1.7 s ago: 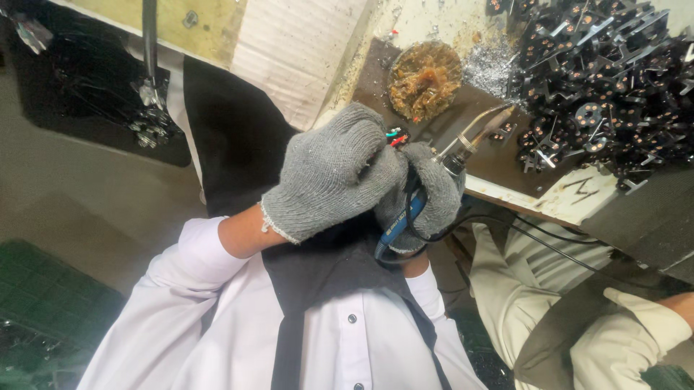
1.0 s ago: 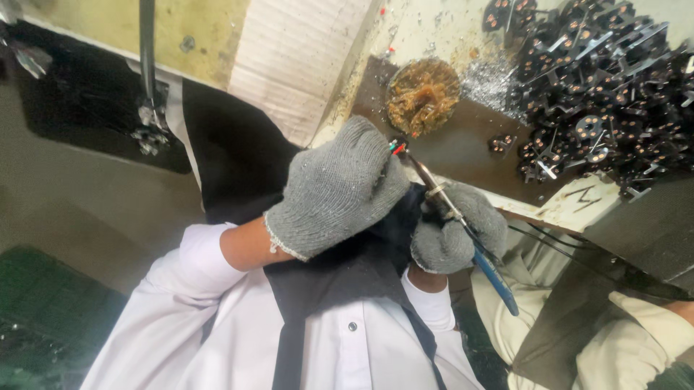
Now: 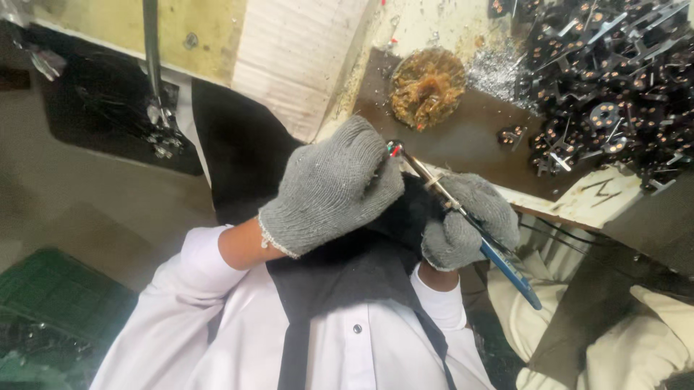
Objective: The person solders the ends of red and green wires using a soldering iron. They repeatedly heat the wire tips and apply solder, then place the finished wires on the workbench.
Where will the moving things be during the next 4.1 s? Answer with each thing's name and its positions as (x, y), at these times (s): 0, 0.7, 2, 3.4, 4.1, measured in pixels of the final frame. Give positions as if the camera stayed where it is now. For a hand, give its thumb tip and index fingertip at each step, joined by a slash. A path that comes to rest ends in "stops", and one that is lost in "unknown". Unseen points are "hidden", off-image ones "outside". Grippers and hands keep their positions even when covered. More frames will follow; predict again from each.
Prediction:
blue-handled soldering iron: (472, 225) (476, 222) (464, 229) (528, 219) (498, 160)
right hand: (451, 207)/(451, 183) (453, 202)/(457, 183) (443, 211)/(449, 194) (541, 206)/(536, 179) (465, 146)/(480, 139)

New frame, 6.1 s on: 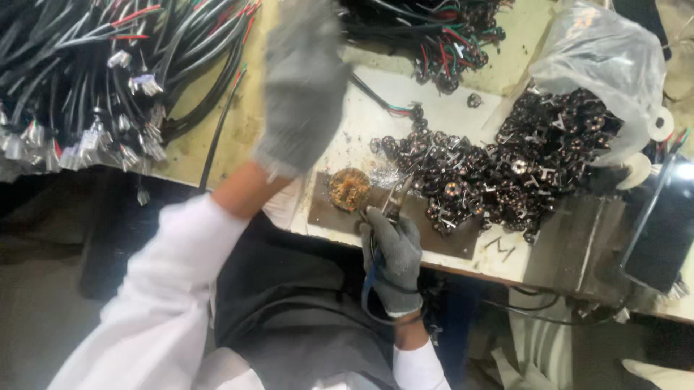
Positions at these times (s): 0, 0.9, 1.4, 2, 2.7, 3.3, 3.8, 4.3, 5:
blue-handled soldering iron: (383, 225) (405, 250) (381, 267) (471, 255) (410, 277) (407, 252) (401, 251) (420, 252) (422, 259)
black cable with red and green wires: hidden (377, 246) (352, 254) (359, 254) (354, 276) (346, 267) (357, 276) (362, 263) (374, 269)
right hand: (366, 226)/(369, 210) (375, 242)/(378, 230) (358, 262)/(373, 245) (409, 261)/(407, 254) (371, 275)/(372, 270) (364, 269)/(394, 253) (365, 278)/(393, 244) (383, 257)/(415, 244) (381, 268)/(416, 249)

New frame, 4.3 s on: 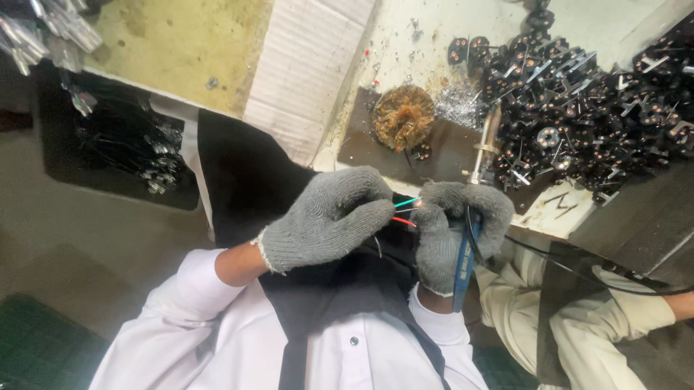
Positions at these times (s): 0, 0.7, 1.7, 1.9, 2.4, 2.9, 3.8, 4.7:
blue-handled soldering iron: (474, 206) (470, 209) (431, 194) (449, 198) (456, 242) (431, 243) (468, 234) (438, 236)
black cable with red and green wires: (397, 211) (411, 220) (376, 162) (375, 174) (384, 174) stops
small round black connector: (421, 151) (421, 151) (394, 166) (386, 163) stops
left hand: (388, 210)/(384, 207) (401, 229)/(399, 214) (377, 173)/(364, 162) (372, 187)/(361, 176) (382, 190)/(372, 184) (381, 187)/(368, 187) (387, 184)/(373, 185) (383, 181)/(370, 183)
right hand: (423, 204)/(468, 194) (414, 210)/(464, 196) (393, 180)/(409, 170) (415, 192)/(431, 180) (437, 232)/(441, 214) (413, 218)/(418, 216) (447, 232)/(450, 213) (427, 216)/(429, 209)

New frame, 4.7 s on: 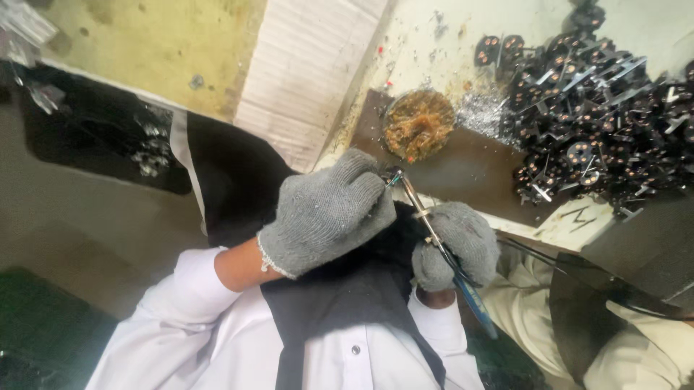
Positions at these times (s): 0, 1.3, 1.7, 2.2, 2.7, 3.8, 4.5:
blue-handled soldering iron: (445, 249) (522, 232) (498, 239) (407, 223) (536, 285) (442, 220) (500, 221)
small round black connector: (395, 174) (397, 179) (396, 178) (397, 178) (398, 178) (418, 188) (385, 173)
left hand: (389, 188)/(375, 190) (388, 184)/(380, 186) (385, 190)/(377, 191) (388, 195)/(377, 191) (381, 186)/(370, 186) (395, 219)/(399, 200) (378, 193)/(369, 186)
right hand: (434, 227)/(436, 217) (527, 254)/(533, 200) (441, 236)/(456, 197) (401, 223)/(421, 192) (492, 271)/(480, 230) (393, 213)/(444, 192) (447, 196)/(506, 197)

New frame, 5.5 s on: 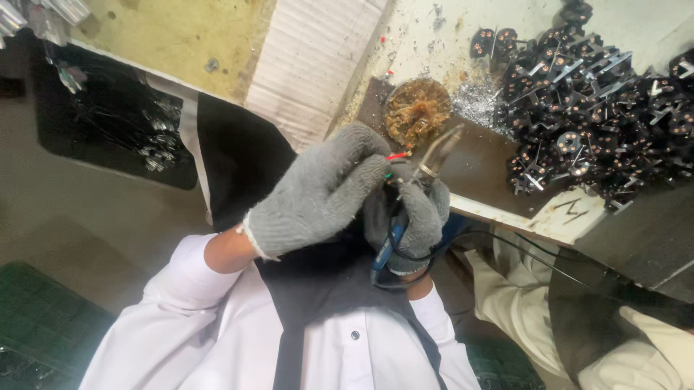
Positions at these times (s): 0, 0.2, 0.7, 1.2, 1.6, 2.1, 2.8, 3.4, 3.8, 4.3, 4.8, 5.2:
blue-handled soldering iron: (410, 200) (426, 203) (428, 208) (460, 244) (442, 252) (441, 249) (463, 243) (449, 242) (439, 245) (450, 241) (485, 227) (540, 226)
black cable with red and green wires: (390, 161) (389, 166) (392, 167) (392, 168) (389, 172) (390, 171) (391, 175) (391, 175) (392, 174) (394, 171) stops
left hand: (380, 172)/(381, 163) (385, 178)/(377, 168) (393, 186)/(379, 173) (393, 184)/(378, 175) (386, 192)/(377, 178) (385, 198)/(385, 175) (389, 196)/(377, 179) (392, 194)/(379, 179) (390, 194)/(379, 182) (389, 192)/(382, 176) (396, 192)/(383, 176) (401, 186)/(389, 173)
right hand: (378, 187)/(394, 172) (388, 180)/(406, 172) (409, 192)/(417, 180) (432, 227)/(429, 213) (417, 220)/(418, 215) (419, 215)/(420, 210) (439, 233)/(435, 209) (430, 230)/(436, 203) (422, 219)/(423, 205) (434, 222)/(430, 202) (481, 221)/(467, 200) (524, 190)/(564, 166)

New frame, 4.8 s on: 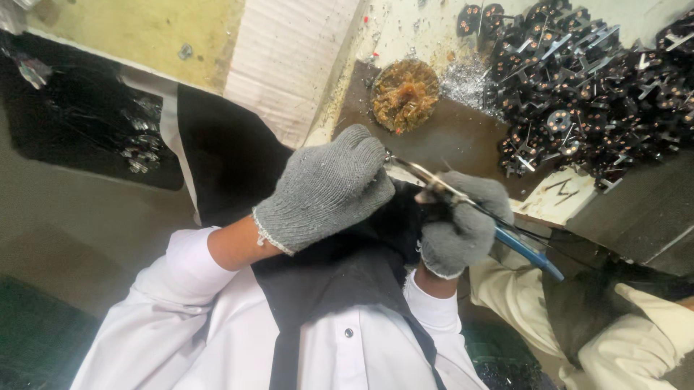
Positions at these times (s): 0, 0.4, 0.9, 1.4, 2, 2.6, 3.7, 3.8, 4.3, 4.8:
blue-handled soldering iron: (477, 211) (532, 206) (510, 163) (492, 198) (429, 188) (424, 181) (420, 170) (424, 177) (468, 162) (467, 228)
black cable with red and green wires: (386, 157) (385, 157) (384, 157) (383, 156) (372, 150) (337, 196) outside outside outside hidden
black cable with red and green wires: hidden hidden hidden hidden hidden hidden hidden hidden outside (380, 192)
small round black connector: (387, 154) (387, 154) (387, 154) (387, 154) (375, 148) (352, 166) outside hidden hidden hidden
left hand: (387, 180)/(372, 164) (391, 174)/(379, 161) (391, 176)/(377, 167) (382, 173)/(367, 165) (375, 166)/(357, 158) (294, 202)/(304, 188) outside outside outside (354, 193)/(360, 186)
right hand: (473, 205)/(458, 185) (515, 171)/(554, 145) (476, 121)/(493, 106) (445, 167)/(487, 153) (420, 158)/(426, 148) (418, 150)/(434, 133) (402, 141)/(421, 122) (414, 154)/(436, 133) (447, 137)/(465, 117) (435, 184)/(472, 176)

